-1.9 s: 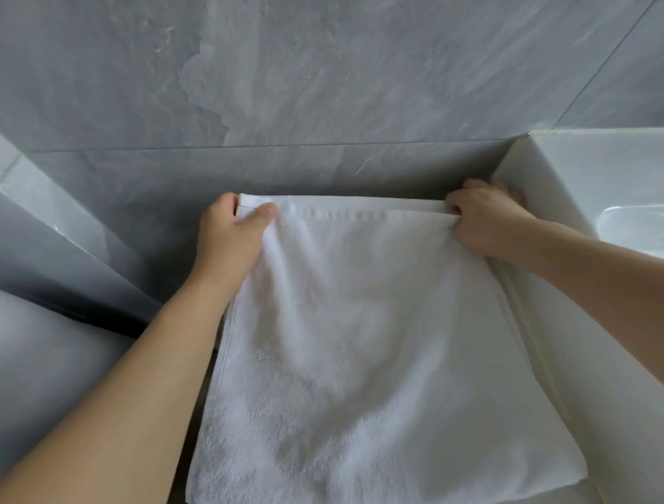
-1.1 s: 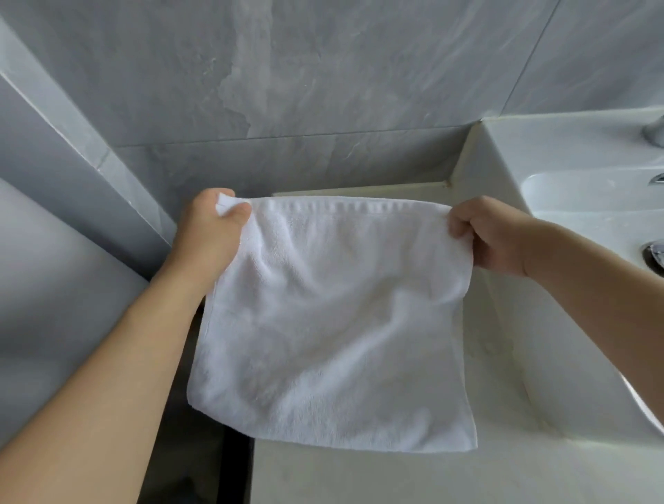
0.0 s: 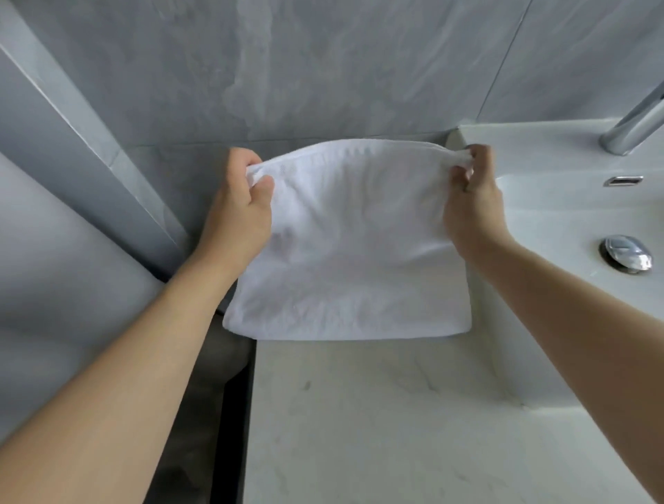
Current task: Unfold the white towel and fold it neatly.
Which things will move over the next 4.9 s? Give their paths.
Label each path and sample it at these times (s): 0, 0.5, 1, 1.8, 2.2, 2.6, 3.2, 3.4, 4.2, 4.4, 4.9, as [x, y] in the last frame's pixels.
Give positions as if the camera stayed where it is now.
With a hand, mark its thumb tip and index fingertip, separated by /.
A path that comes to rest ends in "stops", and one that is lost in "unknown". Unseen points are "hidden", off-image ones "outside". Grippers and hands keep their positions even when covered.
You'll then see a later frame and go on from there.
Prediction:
white towel: [358, 244] [450, 475] outside outside outside outside outside outside outside outside outside

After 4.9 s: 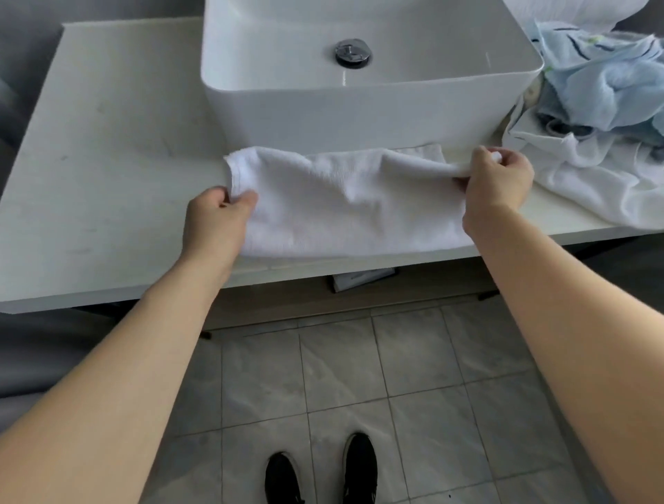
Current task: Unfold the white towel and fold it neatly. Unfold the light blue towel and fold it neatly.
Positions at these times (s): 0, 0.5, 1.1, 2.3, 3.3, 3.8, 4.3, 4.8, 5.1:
light blue striped towel: [607, 83] [607, 83] [607, 83] [607, 83] [607, 83] [607, 83] [607, 83] [572, 141] [564, 134]
left hand: [250, 193]/[247, 213] [232, 156]/[233, 177] [235, 149]/[237, 170] [328, 200]/[304, 158] [308, 197]/[275, 160] [435, 192]/[418, 155] [609, 128]/[587, 80] [600, 93]/[588, 69] [657, 13]/[638, 29]
right hand: [484, 153]/[480, 152] [465, 137]/[462, 149] [455, 154]/[457, 160] [412, 184]/[415, 154] [433, 188]/[437, 158] [517, 192]/[527, 154] outside [655, 99]/[651, 63] outside/[660, 70]

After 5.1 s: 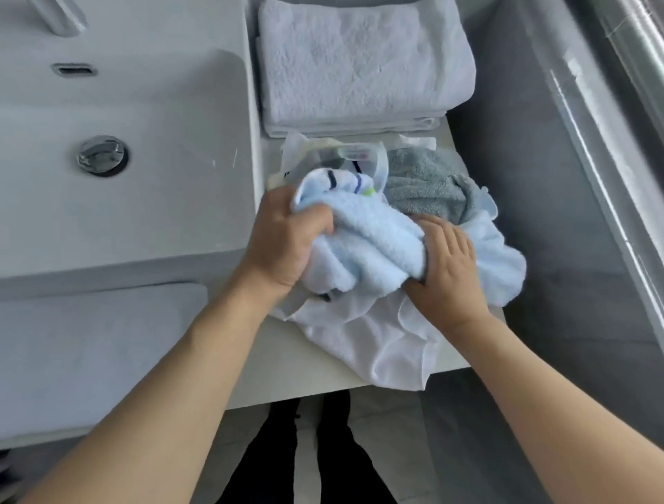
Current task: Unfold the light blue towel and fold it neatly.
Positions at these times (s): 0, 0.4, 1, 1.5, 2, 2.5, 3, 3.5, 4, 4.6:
light blue striped towel: [373, 241] [363, 240] [91, 328] outside outside outside outside outside outside outside
left hand: [328, 220]/[339, 215] [296, 228]/[294, 241] [57, 303]/[16, 329] outside outside outside outside outside outside outside
right hand: [398, 269]/[411, 226] [446, 224]/[457, 199] [187, 300]/[165, 297] outside outside outside outside outside outside outside

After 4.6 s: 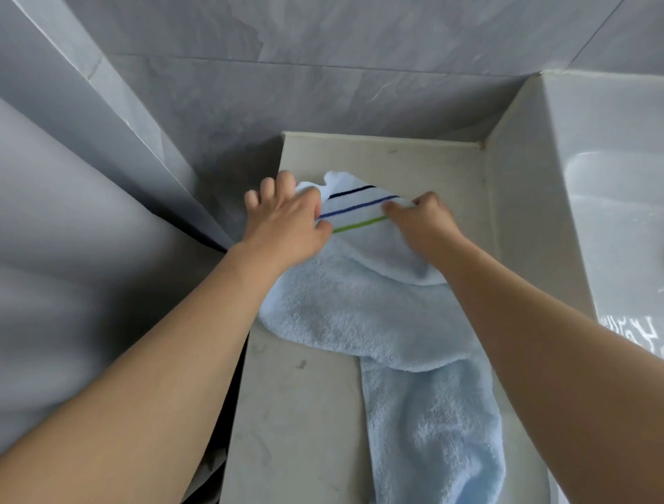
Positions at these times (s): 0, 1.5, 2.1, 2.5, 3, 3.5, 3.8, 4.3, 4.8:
light blue striped towel: [399, 338] [391, 311] [347, 336] [339, 354] [354, 385] [357, 373] [358, 380] [360, 409] [368, 415]
left hand: [319, 219]/[309, 211] [301, 203]/[284, 187] [286, 332]/[267, 328] [319, 403]/[326, 405] [333, 443]/[347, 453] [321, 427]/[328, 360] [294, 408]/[291, 345] [293, 447]/[282, 441] [341, 450]/[332, 467]
right hand: [389, 208]/[406, 215] [448, 247]/[459, 217] [441, 315]/[444, 307] [396, 361]/[391, 353] [376, 377]/[404, 402] [388, 428]/[396, 417] [458, 452]/[470, 447] [384, 495]/[422, 437] outside/[426, 437]

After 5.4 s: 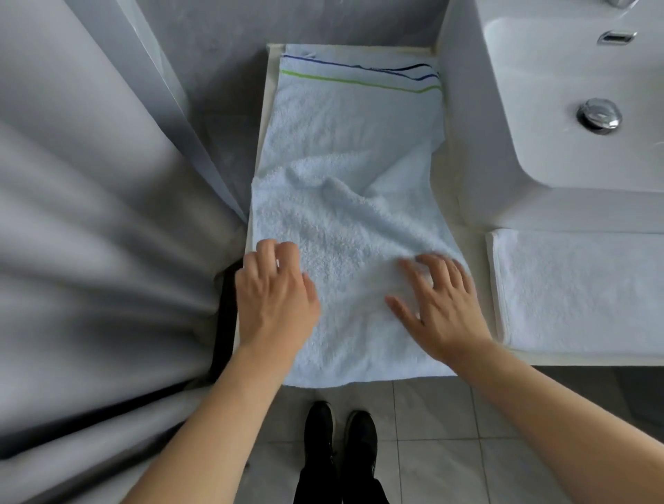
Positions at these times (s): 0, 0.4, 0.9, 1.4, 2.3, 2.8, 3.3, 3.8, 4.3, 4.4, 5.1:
light blue striped towel: [353, 218] [355, 207] [358, 207] [356, 202] [356, 172] [357, 163] [357, 165] [355, 164] [353, 174] stops
left hand: [293, 281]/[284, 264] [315, 255]/[301, 225] [322, 159]/[302, 129] [324, 85]/[314, 62] [335, 84]/[325, 55] [351, 56]/[346, 34] [352, 71]/[343, 45] [348, 79]/[341, 51] [347, 78]/[339, 49] [349, 78]/[340, 51] [335, 107]/[323, 85]
right hand: [390, 291]/[403, 257] [403, 231]/[419, 216] [390, 124]/[417, 106] [370, 90]/[387, 67] [373, 74]/[384, 53] [378, 74]/[387, 48] [380, 76]/[382, 55] [378, 76]/[381, 54] [394, 77]/[404, 55] [383, 70]/[394, 49] [372, 90]/[385, 66]

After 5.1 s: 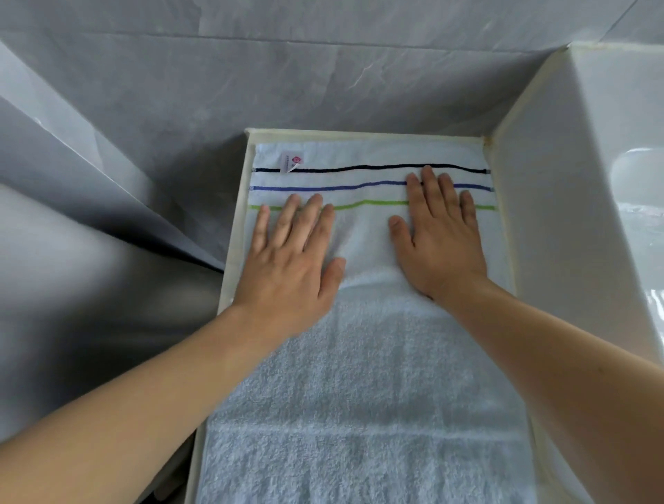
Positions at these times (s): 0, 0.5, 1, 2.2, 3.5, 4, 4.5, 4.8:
light blue striped towel: [368, 369] [373, 383] [366, 379] [368, 380] [366, 415] stops
left hand: [339, 256]/[322, 207] [350, 359]/[352, 294] [331, 296]/[316, 235] [340, 285]/[332, 231] [335, 476]/[309, 384] [336, 475]/[302, 380] [330, 470]/[299, 377] outside/[347, 491]
right hand: [397, 214]/[417, 172] [398, 217]/[419, 173] [398, 216]/[417, 172] [405, 215]/[411, 178] [416, 342]/[429, 286] [392, 475]/[400, 391] outside/[437, 441] outside/[437, 440]

